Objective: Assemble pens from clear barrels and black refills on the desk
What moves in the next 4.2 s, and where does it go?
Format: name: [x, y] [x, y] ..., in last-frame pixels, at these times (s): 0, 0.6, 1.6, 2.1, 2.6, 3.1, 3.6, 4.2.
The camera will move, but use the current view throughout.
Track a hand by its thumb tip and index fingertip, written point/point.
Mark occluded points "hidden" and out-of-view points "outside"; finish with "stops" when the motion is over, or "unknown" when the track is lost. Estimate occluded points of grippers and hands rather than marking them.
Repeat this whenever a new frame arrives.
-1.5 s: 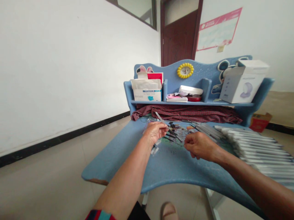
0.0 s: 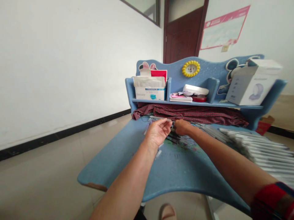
left hand: [167, 120]/[166, 119] [170, 120]/[170, 121] [173, 122]/[172, 121] [175, 123]/[173, 122] [177, 124]/[175, 122] [177, 124]/[175, 123] [179, 124]/[177, 123] [180, 125]/[177, 123]
right hand: [176, 131]/[175, 130] [178, 123]/[180, 122] [178, 124]/[179, 124] [180, 125]/[179, 126] [179, 127]/[179, 127] [180, 126]/[181, 127] [182, 124]/[182, 131] [184, 123]/[183, 133]

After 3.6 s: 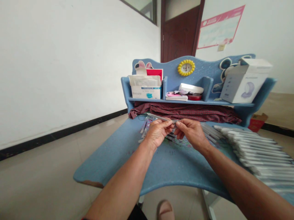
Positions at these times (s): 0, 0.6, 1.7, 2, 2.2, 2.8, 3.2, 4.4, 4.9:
left hand: [173, 122]/[171, 121] [174, 123]/[172, 121] [174, 123]/[172, 122] [176, 124]/[173, 123] [174, 123]/[172, 122] [174, 123]/[172, 123] [169, 121]/[168, 122] [163, 116]/[163, 116] [164, 117]/[163, 117]
right hand: [176, 122]/[176, 129] [177, 121]/[177, 131] [175, 124]/[176, 129] [177, 122]/[177, 132] [177, 123]/[176, 130] [177, 124]/[177, 131] [173, 127]/[176, 128] [195, 127]/[199, 128] [198, 135]/[196, 132]

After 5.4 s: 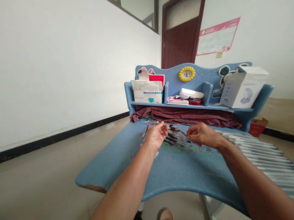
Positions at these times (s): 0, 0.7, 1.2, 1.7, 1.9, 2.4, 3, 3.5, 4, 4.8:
black pen refill: [182, 132] [193, 130] [197, 130] [199, 132] hidden hidden hidden hidden hidden hidden
left hand: [164, 123]/[164, 124] [168, 124]/[168, 125] [169, 124]/[169, 125] [168, 122]/[168, 124] [166, 122]/[166, 124] [163, 121]/[164, 123] [161, 122]/[161, 124] [163, 124]/[163, 126] [165, 125]/[168, 128] [169, 126]/[169, 130]
right hand: [189, 139]/[190, 142] [197, 138]/[196, 140] [202, 132]/[202, 134] [207, 134]/[206, 134] [201, 134]/[200, 135] [179, 134]/[178, 134] [175, 131]/[175, 133] [166, 134]/[164, 134] [163, 141]/[161, 146] [166, 143]/[163, 146]

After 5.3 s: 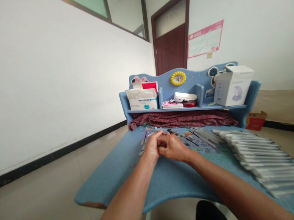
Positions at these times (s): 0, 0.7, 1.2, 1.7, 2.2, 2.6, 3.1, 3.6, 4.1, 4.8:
left hand: [164, 131]/[167, 134] [161, 130]/[160, 131] [163, 130]/[161, 132] [163, 131]/[162, 132] [164, 132]/[163, 133] [164, 132]/[164, 133] [165, 133]/[164, 133] [166, 133]/[165, 133] [168, 134]/[166, 133] [162, 128]/[160, 130]
right hand: [163, 149]/[160, 151] [169, 133]/[170, 131] [168, 134]/[169, 132] [167, 133]/[167, 133] [168, 132]/[169, 139] [167, 131]/[169, 139] [167, 133]/[169, 139] [168, 130]/[170, 138] [168, 131]/[171, 139] [170, 130]/[172, 138]

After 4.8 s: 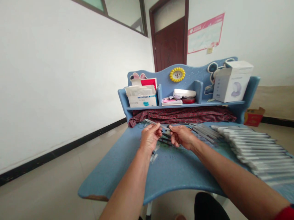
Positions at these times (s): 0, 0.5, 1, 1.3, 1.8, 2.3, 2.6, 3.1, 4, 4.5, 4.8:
clear pen barrel: [156, 124] [156, 123] [152, 122] [147, 123] [153, 124] [155, 125] [155, 125] [156, 126] [163, 136] [165, 137] [167, 138]
small pen tip: [169, 129] [168, 130] [162, 129] [156, 130] [160, 136] [161, 136] [161, 137] [162, 138] [162, 150] stops
clear pen cap: hidden hidden hidden hidden hidden [167, 148] [167, 148] [168, 137] [170, 135] [174, 125] [175, 124]
left hand: [161, 124]/[159, 126] [160, 124]/[160, 122] [154, 121]/[154, 120] [147, 120]/[148, 122] [154, 121]/[155, 124] [156, 123]/[157, 125] [157, 123]/[157, 125] [159, 124]/[159, 127] [167, 136]/[164, 137] [169, 137]/[168, 139] [172, 137]/[171, 143]
right hand: [169, 126]/[171, 134] [168, 127]/[169, 136] [167, 129]/[166, 139] [160, 149]/[160, 152] [162, 152]/[163, 150] [169, 149]/[166, 146] [169, 149]/[169, 148] [167, 134]/[171, 140] [169, 129]/[170, 136] [178, 122]/[175, 124] [179, 120]/[176, 123]

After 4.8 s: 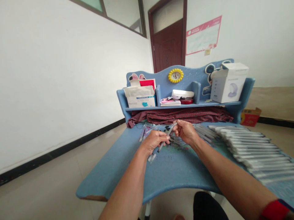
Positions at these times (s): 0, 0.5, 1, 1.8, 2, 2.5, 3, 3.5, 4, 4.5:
clear pen barrel: [165, 138] [166, 137] [167, 136] [167, 129] [171, 123] hidden hidden hidden hidden hidden
clear pen cap: [174, 125] [171, 128] [172, 130] [173, 122] [175, 114] hidden hidden hidden hidden hidden
black pen refill: hidden hidden hidden hidden hidden hidden hidden [186, 135] [179, 132] [160, 134]
left hand: [170, 137]/[170, 143] [169, 136]/[170, 141] [169, 137]/[169, 143] [169, 130]/[167, 138] [171, 129]/[171, 131] [164, 129]/[162, 133] [161, 131]/[160, 136] [155, 136]/[154, 139] [160, 136]/[159, 139] [159, 127]/[157, 132]
right hand: [177, 121]/[174, 123] [174, 122]/[173, 128] [173, 124]/[173, 129] [169, 123]/[170, 128] [172, 117]/[174, 121] [231, 121]/[226, 123] unknown

